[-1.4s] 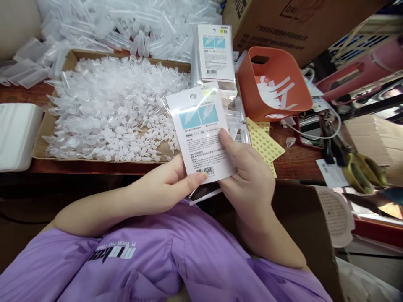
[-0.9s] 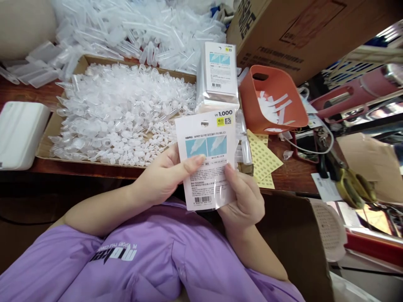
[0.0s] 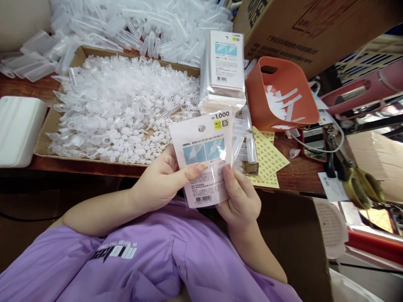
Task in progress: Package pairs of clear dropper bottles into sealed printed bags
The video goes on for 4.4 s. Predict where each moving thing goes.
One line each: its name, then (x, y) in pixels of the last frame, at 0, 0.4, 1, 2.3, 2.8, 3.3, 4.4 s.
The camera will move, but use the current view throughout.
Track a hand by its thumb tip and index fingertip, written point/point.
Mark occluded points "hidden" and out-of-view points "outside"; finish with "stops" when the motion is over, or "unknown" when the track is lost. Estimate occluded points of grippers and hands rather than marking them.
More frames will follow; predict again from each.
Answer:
clear bag with printed card: (203, 161) (199, 163) (205, 168) (199, 169) (212, 173) (206, 173) (205, 146)
white adhesive liner strip: hidden (197, 214) (202, 222) (194, 221) (185, 220) (179, 220) hidden
left hand: (206, 164)/(205, 147) (203, 154)/(206, 144) (204, 172)/(209, 164) (191, 190)/(200, 180) (199, 198)/(212, 189) (195, 194)/(210, 184) (197, 172)/(208, 168)
right hand: (214, 182)/(229, 168) (212, 189)/(224, 166) (204, 205)/(223, 162) (208, 203)/(214, 178) (210, 144)/(199, 128) (237, 142)/(226, 165) (191, 205)/(184, 205)

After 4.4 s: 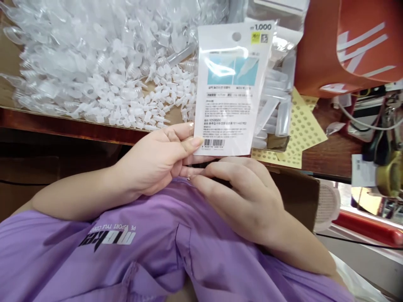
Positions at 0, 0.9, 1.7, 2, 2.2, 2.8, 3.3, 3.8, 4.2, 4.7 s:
clear bag with printed card: (230, 96) (223, 76) (208, 115) (216, 103) (217, 107) (214, 137) (214, 134) (216, 132) (217, 130) (219, 130)
left hand: (211, 138)/(230, 132) (195, 119)/(213, 108) (190, 145)/(197, 136) (198, 138)/(209, 130) (202, 140)/(218, 133) (197, 169)/(209, 165) (189, 178)/(208, 164) (202, 177)/(213, 172) (202, 170)/(213, 172) (202, 169)/(215, 170)

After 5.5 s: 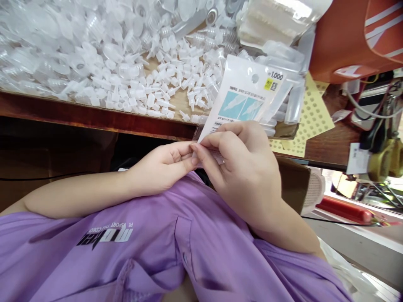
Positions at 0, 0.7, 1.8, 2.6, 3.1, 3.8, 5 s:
clear bag with printed card: (239, 113) (230, 113) (226, 115) (218, 122) (225, 126) (223, 130) (227, 135)
left hand: (220, 161)/(222, 166) (205, 149)/(218, 140) (213, 146)/(218, 147) (198, 138)/(204, 154) (209, 153)/(218, 141) (205, 158)/(212, 154) (206, 168)/(221, 154)
right hand: (199, 147)/(202, 151) (229, 173)/(241, 162) (233, 158)/(235, 167) (242, 153)/(234, 157) (239, 160)/(236, 166) (240, 162)/(236, 167) (243, 168)/(240, 174)

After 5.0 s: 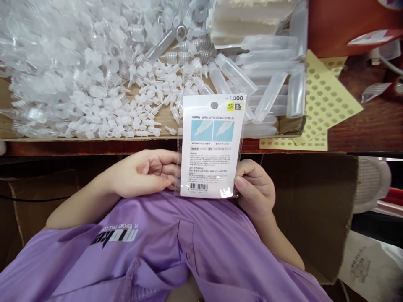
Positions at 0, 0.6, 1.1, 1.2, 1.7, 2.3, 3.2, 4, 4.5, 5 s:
clear bag with printed card: (211, 147) (212, 147) (213, 147) (212, 147) (213, 149) (212, 150) (212, 140) (193, 160) (181, 147) (188, 156)
left hand: (187, 186)/(204, 168) (184, 183)/(196, 179) (189, 191)/(181, 182) (193, 190)/(177, 183) (191, 177)/(182, 191) (186, 164)/(182, 184) (201, 184)/(211, 171) (193, 183)/(214, 174) (194, 188)/(202, 168) (195, 180)/(202, 173)
right hand: (235, 177)/(234, 183) (237, 178)/(234, 184) (237, 179)/(235, 184) (236, 179)/(234, 185) (238, 178)/(236, 183) (238, 179)/(235, 183) (238, 181)/(232, 173) (218, 179)/(225, 176) (215, 175)/(224, 177) (211, 176)/(220, 179)

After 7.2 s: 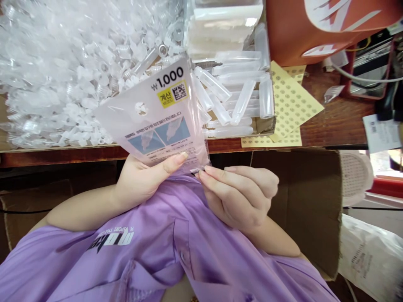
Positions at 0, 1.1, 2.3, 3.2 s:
clear bag with printed card: (161, 130) (180, 132) (171, 141) (173, 142)
left hand: (184, 154)/(187, 143) (191, 159)/(203, 144) (178, 141)/(188, 138) (173, 176)/(185, 142)

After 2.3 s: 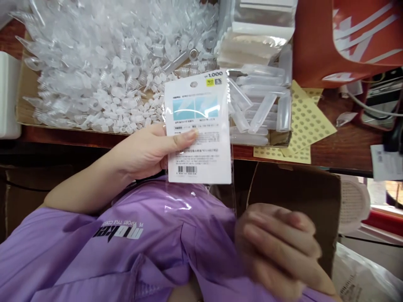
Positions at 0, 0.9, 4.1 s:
clear bag with printed card: (198, 136) (200, 137) (179, 94)
left hand: (208, 136)/(214, 136) (200, 168)/(214, 138) (177, 155)/(185, 119)

